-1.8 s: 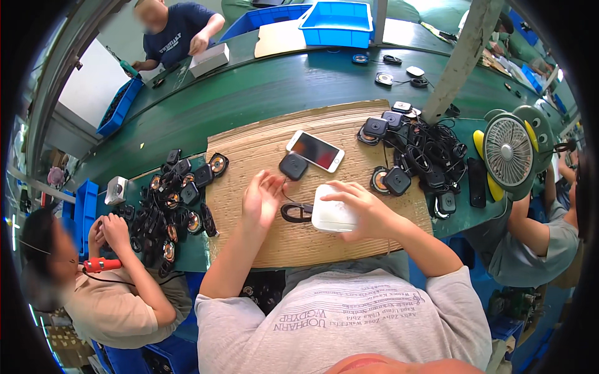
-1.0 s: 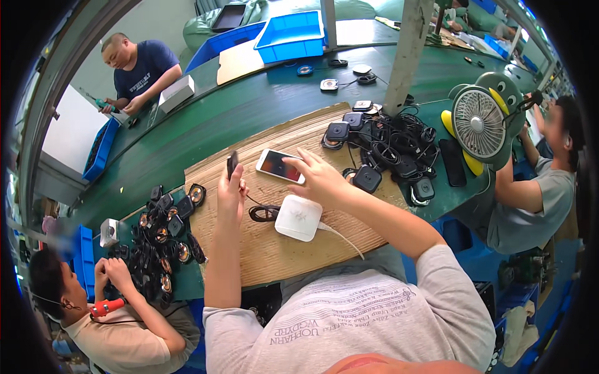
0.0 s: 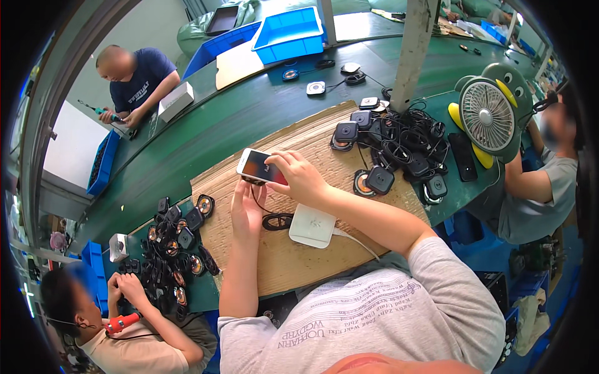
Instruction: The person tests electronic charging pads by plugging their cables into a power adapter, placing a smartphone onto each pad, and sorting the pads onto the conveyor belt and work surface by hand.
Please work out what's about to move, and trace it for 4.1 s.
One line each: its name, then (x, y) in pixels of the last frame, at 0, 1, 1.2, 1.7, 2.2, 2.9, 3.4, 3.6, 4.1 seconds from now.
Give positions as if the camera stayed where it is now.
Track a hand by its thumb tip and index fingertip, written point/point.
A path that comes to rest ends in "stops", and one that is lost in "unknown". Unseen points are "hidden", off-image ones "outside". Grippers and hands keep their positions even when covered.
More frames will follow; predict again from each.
white smartphone: (263, 167) (252, 181) (252, 182) (256, 184) (248, 186) (254, 190) (255, 193) (247, 194) (257, 184)
black charging pad with cable: (315, 89) (315, 89) (315, 89) (315, 89) (315, 89) (248, 94) (245, 103) (237, 125) (296, 171)
black charging pad with copper coil: (290, 75) (290, 75) (290, 75) (290, 75) (290, 75) (290, 75) (248, 95) (240, 120) (303, 160)
left hand: (246, 184)/(249, 172) (241, 187)/(245, 180) (240, 188)/(245, 181) (244, 190)/(248, 186) (245, 192)/(248, 190) (243, 198)/(245, 195) (243, 199)/(249, 192) (237, 198)/(244, 190) (247, 191)/(249, 186)
right hand: (271, 184)/(270, 162) (388, 302)/(400, 305) (387, 292)/(406, 299) (363, 252)/(378, 269) (272, 168)/(273, 164) (262, 103)/(261, 102) (252, 108)/(250, 105) (249, 114)/(248, 112) (316, 143)/(315, 136)

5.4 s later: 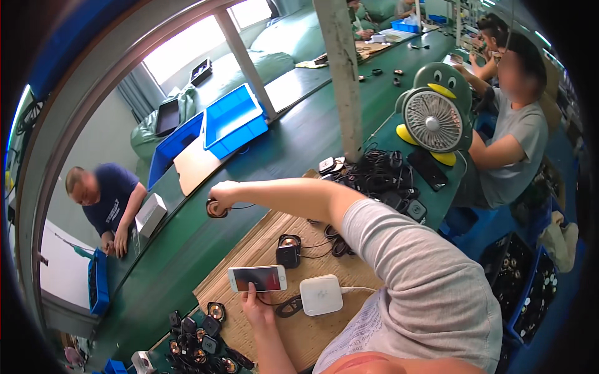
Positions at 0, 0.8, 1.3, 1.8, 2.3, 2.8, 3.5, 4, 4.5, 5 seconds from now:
white smartphone: (257, 279) (261, 275) (259, 269) (254, 274) (254, 277) (252, 288) (254, 281) (255, 273) (254, 258) (255, 271)
black charging pad with cable: hidden hidden hidden hidden hidden hidden hidden (252, 277) (246, 289) (245, 299)
black charging pad with copper coil: (216, 208) (264, 183) (254, 203) (329, 205) (380, 115) (371, 72) hidden hidden hidden hidden
left hand: (251, 283)/(252, 278) (252, 280)/(253, 277) (248, 276)/(249, 272) (245, 280)/(246, 277) (244, 282)/(246, 279) (241, 289)/(244, 287) (246, 285)/(248, 281) (244, 281)/(242, 275) (234, 283)/(232, 280) (272, 288)/(273, 298)
right hand: (223, 211)/(225, 202) (273, 183)/(271, 179) (259, 204)/(258, 199) (337, 205)/(333, 198) (379, 117)/(379, 117) (375, 61)/(380, 63) (377, 122)/(376, 103) (278, 290)/(255, 256) (279, 274)/(259, 240) (296, 287)/(274, 261)

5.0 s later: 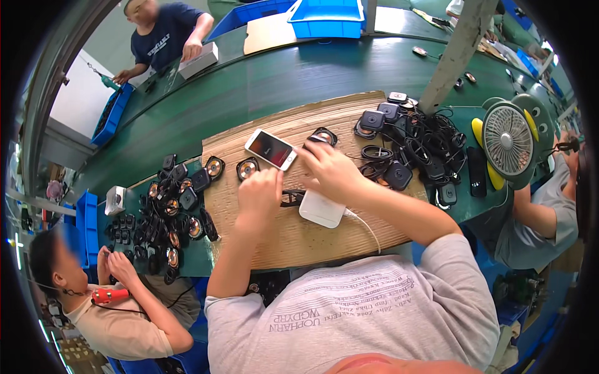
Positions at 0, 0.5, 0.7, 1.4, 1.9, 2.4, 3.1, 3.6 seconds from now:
white square power adapter: (323, 207) (345, 203) stops
black charging pad with cable: (372, 120) (372, 120) (372, 120) (383, 115) (327, 171) (322, 157) (398, 93) (398, 93)
black charging pad with copper coil: (366, 130) (366, 130) (366, 130) (376, 124) (315, 171) (307, 166) (244, 173) (252, 169)
left hand: (280, 172)/(275, 183) (186, 164)/(184, 169) (174, 181)/(170, 178) (292, 167)/(301, 156) (299, 164)/(307, 168) (299, 166)/(297, 159) (262, 198)/(247, 193) (277, 204)/(268, 200)
right hand: (302, 184)/(298, 147) (346, 209)/(340, 181) (371, 161)/(371, 144) (374, 105)/(380, 111) (344, 159)/(345, 150) (329, 167)/(331, 155) (397, 238)/(403, 228) (396, 337)/(424, 364)

